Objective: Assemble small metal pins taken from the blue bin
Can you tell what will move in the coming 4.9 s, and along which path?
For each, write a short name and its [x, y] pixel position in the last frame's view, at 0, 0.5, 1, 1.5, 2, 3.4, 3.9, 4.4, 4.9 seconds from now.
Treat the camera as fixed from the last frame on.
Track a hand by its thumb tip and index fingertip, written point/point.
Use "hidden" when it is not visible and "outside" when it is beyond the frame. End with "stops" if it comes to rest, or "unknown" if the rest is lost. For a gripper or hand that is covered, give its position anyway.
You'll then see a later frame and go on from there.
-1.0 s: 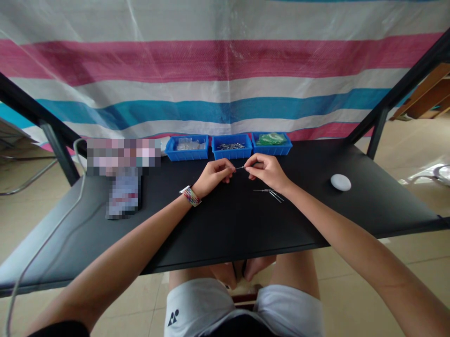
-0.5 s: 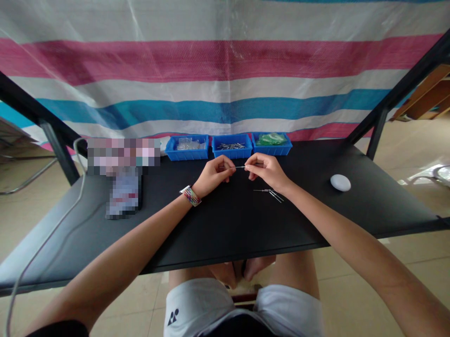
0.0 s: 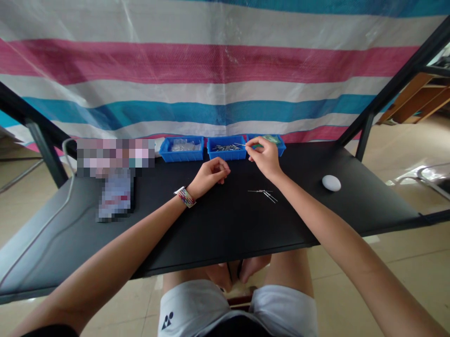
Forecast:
thin metal pin: [255, 191] [255, 191] [244, 181] [233, 171] [234, 173] [235, 169] [234, 171] [238, 147] hidden
left hand: [233, 171]/[228, 170] [232, 172]/[228, 172] [232, 173]/[228, 172] [233, 169]/[231, 175] [233, 173]/[232, 178] [232, 171]/[229, 174] [235, 175]/[227, 175] [234, 170]/[220, 181] [232, 169]/[224, 176]
right hand: [245, 147]/[246, 148] [255, 165]/[253, 164] [247, 185]/[248, 186] [233, 175]/[239, 169] [234, 174]/[239, 171] [239, 168]/[241, 168] [237, 172]/[241, 171] [244, 144]/[244, 147] [254, 162]/[250, 162]

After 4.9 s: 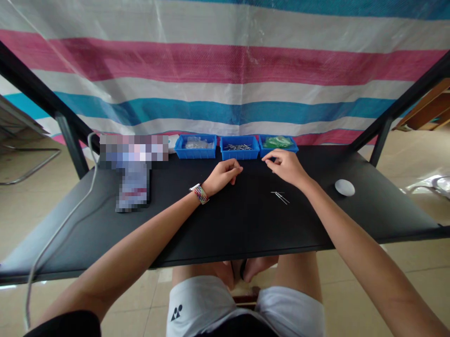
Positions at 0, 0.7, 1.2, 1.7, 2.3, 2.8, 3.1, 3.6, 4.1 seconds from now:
thin metal pin: [276, 193] [276, 193] [250, 168] stops
left hand: [245, 168]/[236, 174] [244, 172]/[243, 171] [244, 164]/[241, 172] [246, 167]/[241, 176] [247, 169]/[242, 174] [248, 171]/[242, 168] [247, 167]/[242, 173] stops
right hand: [266, 162]/[262, 162] [283, 190]/[283, 190] [253, 173]/[256, 172] [254, 174]/[256, 174] [252, 172]/[256, 172] [252, 170]/[256, 167] stops

